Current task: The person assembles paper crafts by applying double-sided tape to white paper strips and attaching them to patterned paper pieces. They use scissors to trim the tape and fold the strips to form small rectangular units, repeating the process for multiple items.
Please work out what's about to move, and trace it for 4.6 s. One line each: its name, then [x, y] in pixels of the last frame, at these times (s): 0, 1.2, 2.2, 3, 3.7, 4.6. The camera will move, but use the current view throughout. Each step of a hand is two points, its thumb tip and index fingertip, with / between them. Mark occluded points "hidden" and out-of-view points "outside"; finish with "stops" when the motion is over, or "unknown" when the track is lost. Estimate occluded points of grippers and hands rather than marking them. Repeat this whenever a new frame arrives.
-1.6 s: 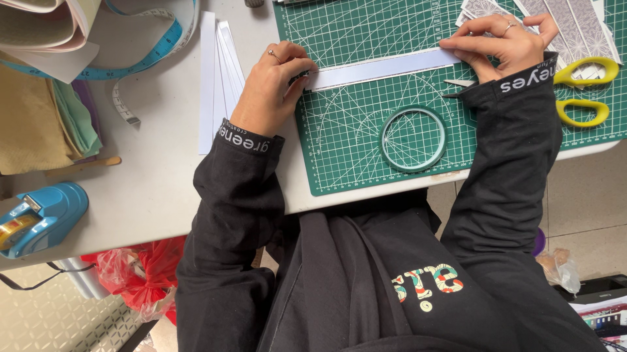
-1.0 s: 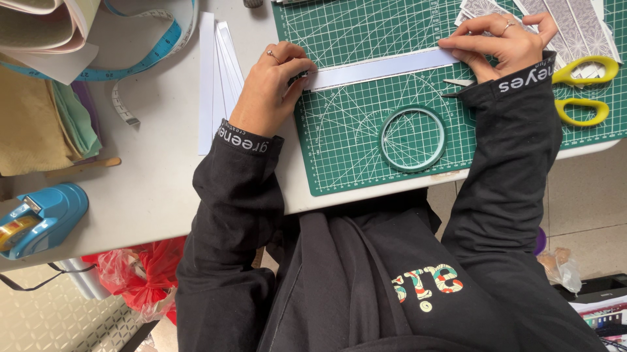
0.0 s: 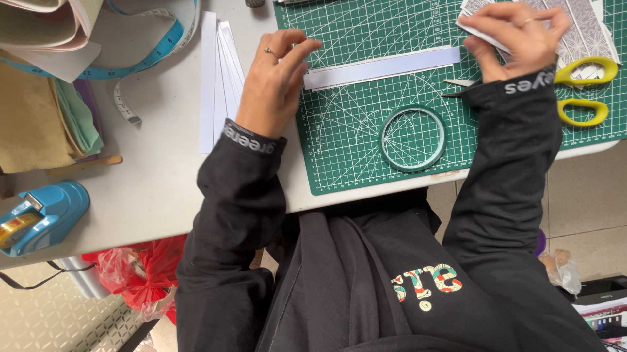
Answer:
green tape roll: [412, 139] [412, 134] [407, 138] [371, 136] stops
left hand: [300, 72]/[318, 49] [383, 132]/[388, 116] [377, 133]/[386, 110] [398, 155]/[388, 107] [403, 159]/[399, 115] [402, 156]/[395, 114]
right hand: [480, 48]/[475, 33] [421, 143]/[435, 124] [461, 120]/[464, 118] unknown

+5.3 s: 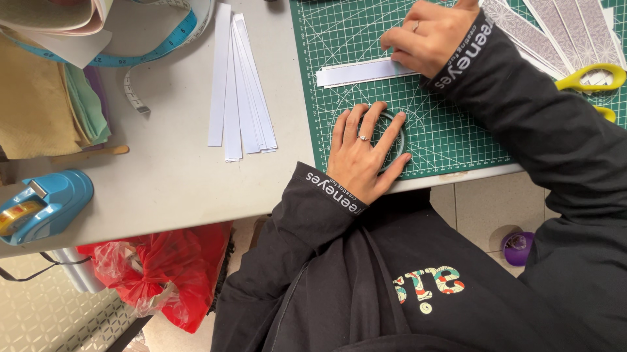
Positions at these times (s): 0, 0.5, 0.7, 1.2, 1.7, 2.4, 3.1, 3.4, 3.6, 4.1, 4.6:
green tape roll: [376, 140] [377, 139] [378, 140] [379, 139] [382, 139] [375, 139] [379, 140] [377, 141] [376, 141] [386, 147] [404, 165]
yellow-handled scissors: [570, 84] [570, 84] [570, 84] [570, 84] [570, 84] [539, 93] [492, 88] [489, 86] [498, 85] [530, 101] [546, 99]
left hand: [407, 157]/[402, 113] [407, 156]/[404, 114] [409, 157]/[408, 114] [409, 157]/[409, 115] [411, 160]/[409, 113] [406, 160]/[403, 116] [408, 160]/[408, 117] [406, 161]/[410, 122] [406, 161]/[409, 121] [414, 173]/[422, 131] [426, 190]/[441, 151]
right hand: [394, 50]/[396, 43] [396, 59]/[392, 43] [396, 63]/[393, 44] [399, 64]/[396, 45] [460, 48]/[457, 22] [574, 109]/[584, 86] [526, 89]/[552, 75] [527, 84]/[542, 82] [532, 85]/[546, 74] [551, 114]/[555, 90] [443, 122]/[447, 115]

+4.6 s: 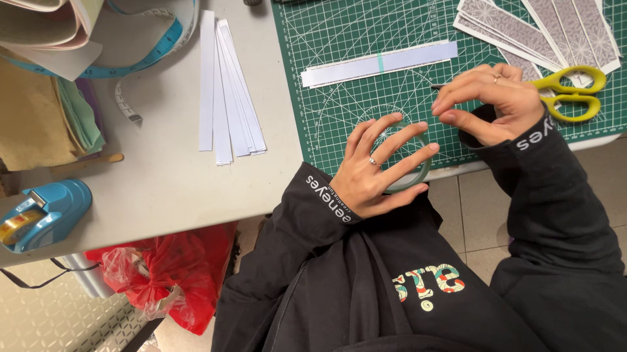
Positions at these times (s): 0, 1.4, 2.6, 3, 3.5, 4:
green tape roll: [400, 161] [330, 143] [331, 144] [335, 143] [342, 145] [344, 147]
left hand: [423, 186]/[435, 146] [360, 160]/[343, 172] [360, 158]/[344, 169] [365, 161]/[345, 172] [374, 171]/[354, 173] [374, 170]/[356, 174]
right hand: [438, 117]/[441, 109] [334, 57]/[343, 50] [342, 49]/[345, 35] [336, 56]/[332, 58] [341, 68]/[337, 60] [352, 73]/[351, 62]

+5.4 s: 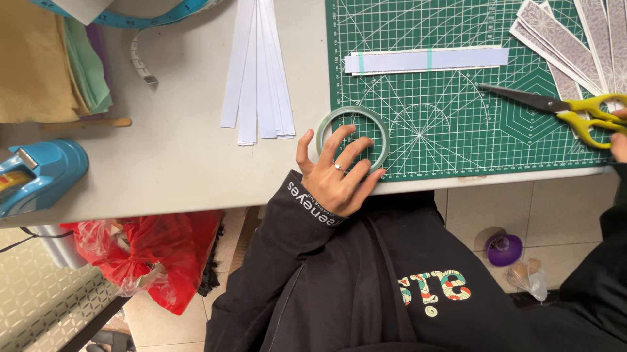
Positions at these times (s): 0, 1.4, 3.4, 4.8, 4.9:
green tape roll: [353, 141] [357, 140] [432, 152] [440, 152] [440, 152]
yellow-handled scissors: [562, 108] [464, 88] [517, 107] stops
left hand: [379, 169]/[363, 169] [383, 167]/[365, 167] [424, 190]/[433, 176] [432, 186]/[444, 177] [432, 186]/[444, 176]
right hand: [585, 126]/[596, 109] [494, 114]/[484, 97] unknown

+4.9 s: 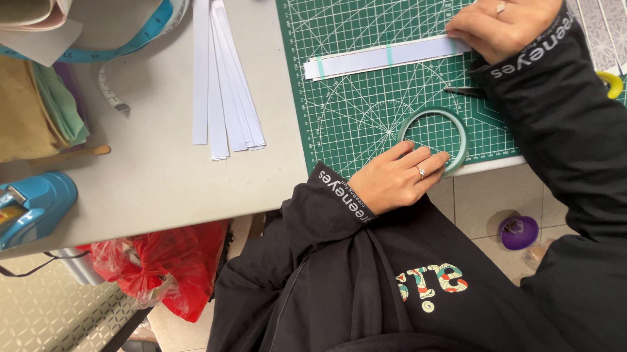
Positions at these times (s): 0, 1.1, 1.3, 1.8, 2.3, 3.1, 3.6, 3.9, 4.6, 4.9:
green tape roll: [432, 142] [431, 142] [431, 141] [433, 142] [435, 142] [432, 142] [417, 143] stops
yellow-handled scissors: [478, 92] [478, 92] [478, 92] [532, 96] [563, 91] [560, 58] [569, 68] [570, 71] [563, 75] [563, 75]
left hand: [427, 177]/[438, 166] [423, 174]/[435, 163] [425, 174]/[434, 162] [429, 179]/[435, 167] [431, 180]/[436, 166] [426, 178]/[434, 164] [385, 145]/[400, 114] [311, 81]/[314, 14] [317, 70]/[318, 55] [317, 66]/[318, 53]
right hand: [456, 27]/[462, 22] [434, 43]/[436, 24] [460, 34]/[458, 14] [569, 112]/[581, 89] [568, 95]/[576, 82] [550, 86]/[538, 92] [573, 62]/[579, 27] [570, 66]/[589, 37] [498, 56]/[507, 39] [478, 50]/[484, 34]

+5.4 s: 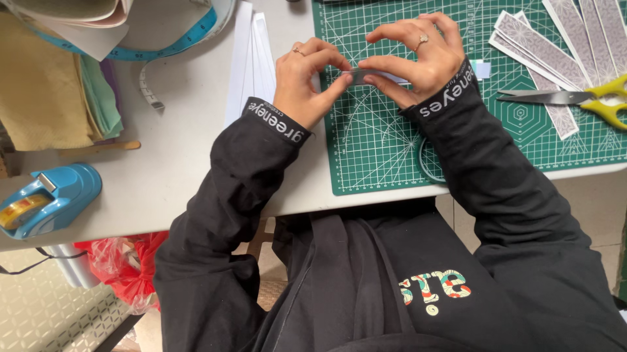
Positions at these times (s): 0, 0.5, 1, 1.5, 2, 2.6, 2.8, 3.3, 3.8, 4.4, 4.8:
white paper strip layered on a patterned strip: [402, 76] [402, 75] [399, 75] [428, 60] [416, 67] [372, 52] [361, 69] [354, 62] [353, 62] [352, 61] [348, 77]
left hand: [349, 78]/[343, 71] [352, 83]/[349, 75] [356, 81]/[348, 44] [371, 92]/[360, 80] [362, 82]/[361, 67] [334, 59]/[330, 39] [350, 67]/[351, 41] [340, 62]/[350, 44] [345, 67]/[349, 60] [343, 67]/[345, 62] [351, 75]/[359, 57]
right hand: [372, 75]/[374, 63] [369, 78]/[374, 71] [368, 72]/[368, 67] [384, 47]/[395, 41] [372, 61]/[379, 53] [374, 61]/[376, 37] [367, 68]/[376, 35] [375, 61]/[381, 49] [379, 70]/[384, 55] [371, 69]/[372, 62] [361, 79]/[367, 61]

